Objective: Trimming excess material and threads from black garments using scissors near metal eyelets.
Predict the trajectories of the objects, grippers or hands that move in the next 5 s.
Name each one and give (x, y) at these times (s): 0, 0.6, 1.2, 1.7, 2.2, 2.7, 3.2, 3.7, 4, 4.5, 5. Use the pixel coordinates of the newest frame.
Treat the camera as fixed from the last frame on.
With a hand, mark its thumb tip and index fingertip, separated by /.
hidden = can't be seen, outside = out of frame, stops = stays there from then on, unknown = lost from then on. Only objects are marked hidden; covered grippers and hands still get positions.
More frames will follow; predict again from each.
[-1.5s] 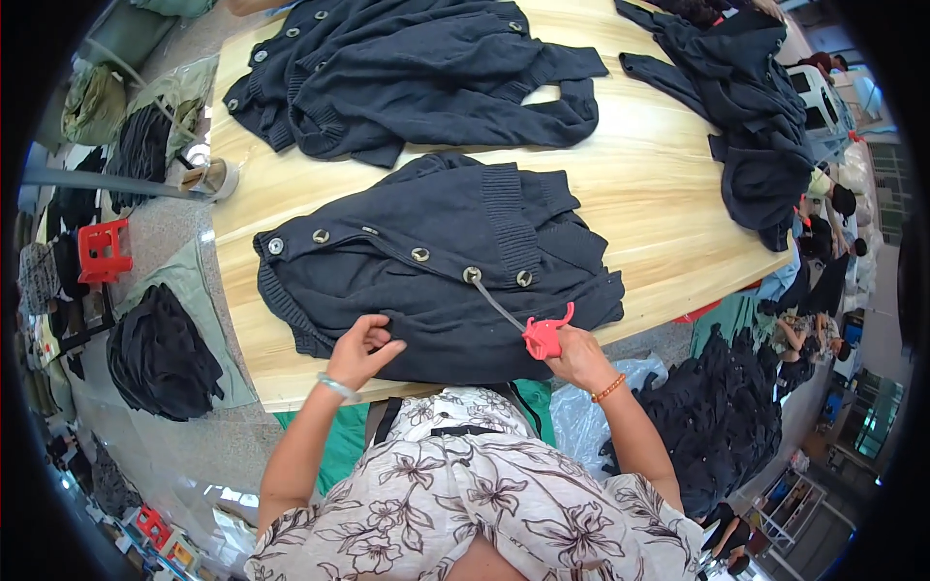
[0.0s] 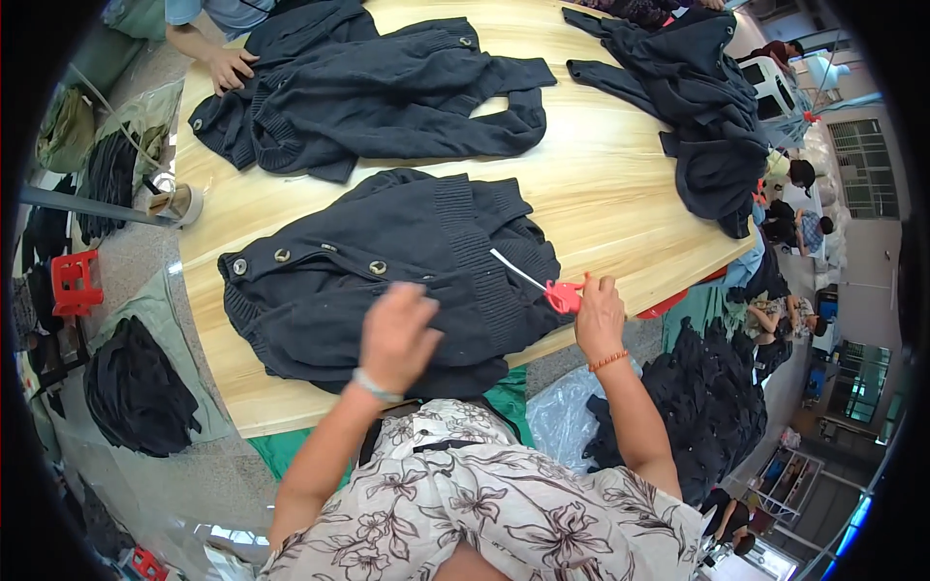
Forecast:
red-handled tool with long metal tip: (557, 293) (548, 334) (476, 330) (486, 271) (513, 314) (466, 271) (559, 324) (449, 350) (375, 371) (437, 361) (476, 360)
left hand: (425, 332)/(423, 303) (494, 335)/(496, 300) (440, 337)/(424, 296) (290, 309)/(275, 285) (245, 244)/(235, 219) (231, 244)/(230, 228) (298, 366)/(301, 334) (305, 354)/(299, 347) (302, 360)/(301, 355) (347, 342)/(342, 330) (392, 332)/(390, 311)
right hand: (585, 295)/(589, 288) (562, 349)/(565, 339) (487, 350)/(496, 334) (486, 292)/(507, 292) (499, 349)/(505, 344) (477, 291)/(482, 271) (582, 319)/(587, 312) (468, 362)/(465, 343) (401, 386)/(404, 365) (452, 379)/(453, 359) (491, 374)/(494, 357)

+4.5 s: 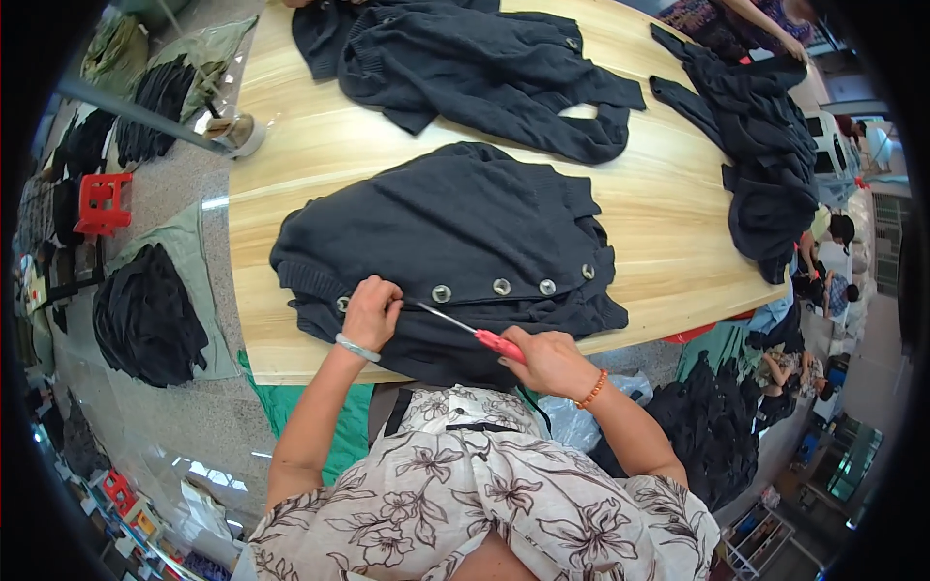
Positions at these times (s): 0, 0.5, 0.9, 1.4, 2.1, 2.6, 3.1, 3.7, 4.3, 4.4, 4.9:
red-handled tool with long metal tip: (490, 340) (526, 346) (535, 345) (563, 350) (616, 347) (618, 339) (576, 316) (505, 387) (564, 299) (572, 286) (605, 227)
black buttoned cardigan: (448, 254) (456, 254) (471, 252) (480, 251) (485, 245) (465, 250) (448, 260) (449, 253) (471, 147) (552, 81) (521, 86)
left hand: (396, 304)/(394, 291) (447, 302)/(451, 281) (473, 297)/(473, 283) (504, 295)/(505, 287) (572, 282)/(577, 264) (542, 284)/(542, 273) (330, 312)/(302, 291) (308, 285)/(302, 255) (292, 49)/outside outside (403, 262)/(395, 220)
right hand: (501, 360)/(505, 341) (538, 363)/(544, 347) (544, 365)/(549, 349) (569, 370)/(574, 360) (614, 364)/(620, 358) (615, 356)/(615, 343) (578, 332)/(576, 316) (525, 396)/(509, 376) (618, 262)/(622, 229) (677, 178)/(682, 147) (597, 251)/(608, 244)

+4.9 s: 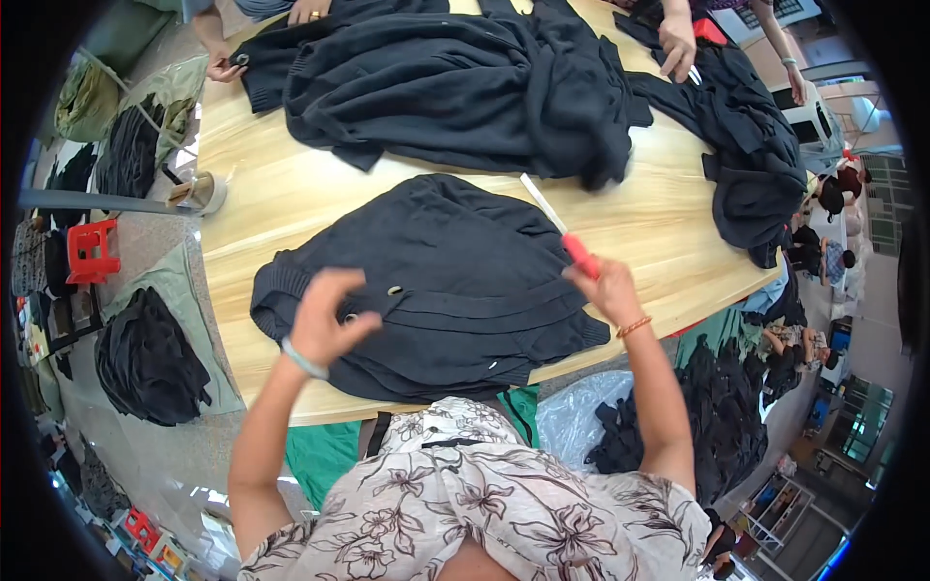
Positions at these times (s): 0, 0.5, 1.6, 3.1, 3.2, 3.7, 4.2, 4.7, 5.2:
red-handled tool with long metal tip: (574, 247) (595, 248) (403, 370) (508, 385) (503, 386) (537, 372) (558, 369) (578, 373) (589, 375)
black buttoned cardigan: (433, 288) (448, 293) (413, 288) (439, 285) (440, 287) (444, 285) (455, 284) (459, 286) (447, 281)
left hand: (369, 314)/(356, 274) (292, 294)/(305, 275) (321, 340)/(324, 335) (408, 342)/(406, 337) (408, 343)/(406, 338) (453, 335)/(456, 317) (491, 339)/(489, 329) (509, 339)/(512, 323) (536, 340)/(540, 332)
right hand: (568, 273)/(580, 263) (594, 279)/(605, 261) (429, 381)/(433, 365) (524, 403)/(534, 392) (519, 403)/(529, 391) (552, 385)/(554, 373) (568, 383)/(572, 374) (583, 389)/(589, 382) (599, 390)/(606, 384)

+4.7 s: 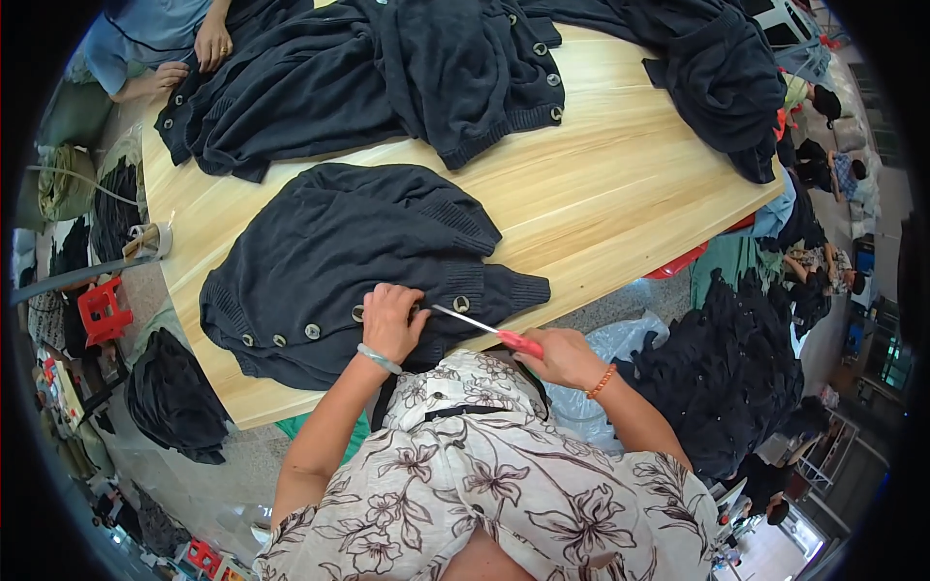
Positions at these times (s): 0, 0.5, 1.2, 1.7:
red-handled tool with long metal tip: (511, 340) (531, 339) (474, 266) (487, 110)
black buttoned cardigan: (356, 269) (350, 266) (331, 284) (305, 286)
left hand: (425, 313)/(421, 295) (463, 308)/(466, 299) (272, 337)/(272, 309) (248, 316)/(250, 293)
right hand: (519, 358)/(529, 348) (543, 357)/(555, 348) (488, 280)/(484, 263) (483, 146)/(480, 130)

